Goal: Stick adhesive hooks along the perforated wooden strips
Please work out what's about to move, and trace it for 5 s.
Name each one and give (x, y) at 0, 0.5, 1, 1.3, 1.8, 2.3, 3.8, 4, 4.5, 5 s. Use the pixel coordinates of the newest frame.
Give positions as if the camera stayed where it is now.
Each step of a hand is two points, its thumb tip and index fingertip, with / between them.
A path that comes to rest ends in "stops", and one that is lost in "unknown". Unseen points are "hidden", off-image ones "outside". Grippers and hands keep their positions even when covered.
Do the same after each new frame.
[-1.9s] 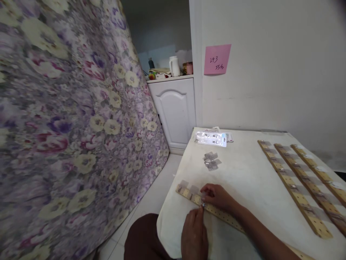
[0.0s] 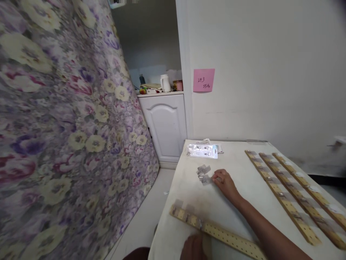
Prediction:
clear adhesive hook: (208, 180) (225, 212) (227, 213) (227, 216) (227, 222) (219, 229) (218, 231) stops
right hand: (214, 179)/(213, 181) (230, 213)/(225, 205) (233, 219)/(228, 209) (235, 218)/(232, 213) (225, 214)/(224, 218) (217, 220)/(215, 224) (217, 221)/(215, 225) (217, 222)/(214, 224) (218, 221)/(215, 225) (219, 230)/(214, 223)

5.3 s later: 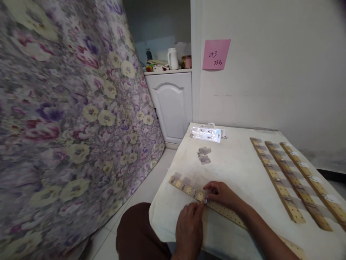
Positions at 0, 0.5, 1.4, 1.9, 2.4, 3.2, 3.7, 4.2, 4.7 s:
clear adhesive hook: hidden hidden hidden (203, 158) (217, 168) (249, 176) (250, 188) (252, 190) (227, 202)
clear adhesive hook: hidden hidden hidden (200, 159) (213, 169) (245, 178) (240, 195) (234, 198) (234, 198)
right hand: (207, 198)/(204, 191) (207, 198)/(204, 192) (212, 180)/(211, 179) (209, 161)/(210, 162) (224, 168)/(223, 168) (258, 178)/(255, 177) (258, 187)/(255, 188) (259, 186)/(255, 185) (231, 196)/(231, 197)

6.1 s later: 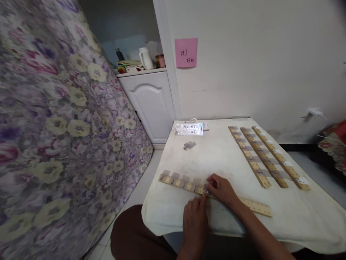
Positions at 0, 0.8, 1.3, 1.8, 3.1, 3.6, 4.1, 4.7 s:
clear adhesive hook: (216, 183) (216, 183) (216, 183) (216, 182) (218, 212) (220, 213) (225, 206) (221, 193)
left hand: (201, 210)/(205, 196) (199, 211)/(204, 196) (199, 211)/(204, 196) (199, 211)/(206, 203) (218, 214)/(211, 203) (220, 215)/(213, 216) (223, 213)/(220, 215) (213, 216)/(218, 202)
right hand: (208, 185)/(208, 183) (208, 187)/(207, 181) (227, 173)/(226, 174) (224, 180)/(223, 182) (222, 217)/(220, 211) (225, 206)/(223, 206) (227, 195)/(228, 199) (221, 185)/(222, 189)

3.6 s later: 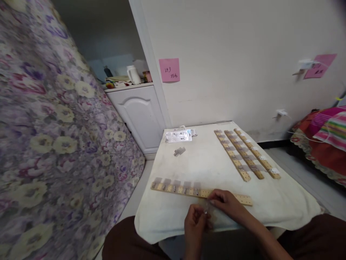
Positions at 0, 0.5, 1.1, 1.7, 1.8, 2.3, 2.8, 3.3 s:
clear adhesive hook: (207, 209) (211, 202) (209, 193) stops
left hand: (208, 211)/(203, 214) (211, 210)/(210, 213) (203, 215)/(208, 201) stops
right hand: (212, 203)/(211, 204) (214, 193)/(215, 197) (209, 185)/(210, 189) (210, 184)/(211, 188) (210, 184)/(211, 188) (210, 186)/(210, 188) (208, 191)/(209, 188) (209, 189)/(209, 185)

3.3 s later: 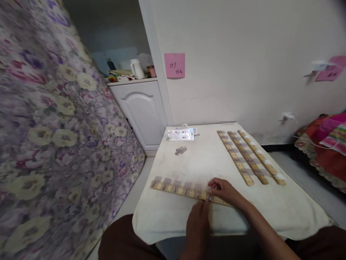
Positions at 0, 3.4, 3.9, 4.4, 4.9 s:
clear adhesive hook: (209, 196) (200, 192) stops
clear adhesive hook: hidden (176, 149) (178, 151) (195, 151) (216, 192)
right hand: (211, 191)/(210, 187) (189, 153)/(186, 153) (182, 153)/(181, 150) (201, 151)/(202, 153) (217, 187)/(212, 186)

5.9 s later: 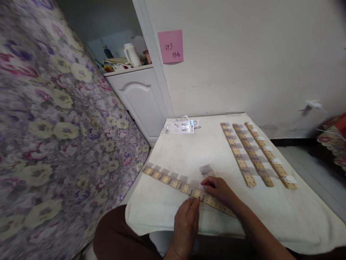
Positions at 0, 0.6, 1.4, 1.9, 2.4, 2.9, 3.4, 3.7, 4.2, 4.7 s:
clear adhesive hook: (207, 170) (207, 170) (207, 170) (207, 170) (207, 170) (207, 170) (207, 170) (206, 169) (215, 180) (207, 193)
left hand: (195, 209)/(201, 199) (194, 211)/(201, 201) (195, 211)/(201, 200) (195, 211)/(202, 200) (196, 210)/(202, 201) (196, 210)/(201, 200) (194, 210)/(198, 200) (194, 210)/(199, 202) (196, 212)/(200, 206) (199, 195)/(208, 200)
right hand: (206, 188)/(202, 187) (206, 187)/(202, 186) (206, 187)/(202, 186) (206, 187)/(203, 187) (204, 193)/(203, 188) (204, 193)/(202, 186) (216, 171)/(214, 169) (211, 168)/(211, 169) (222, 181)/(224, 184) (222, 201)/(222, 203)

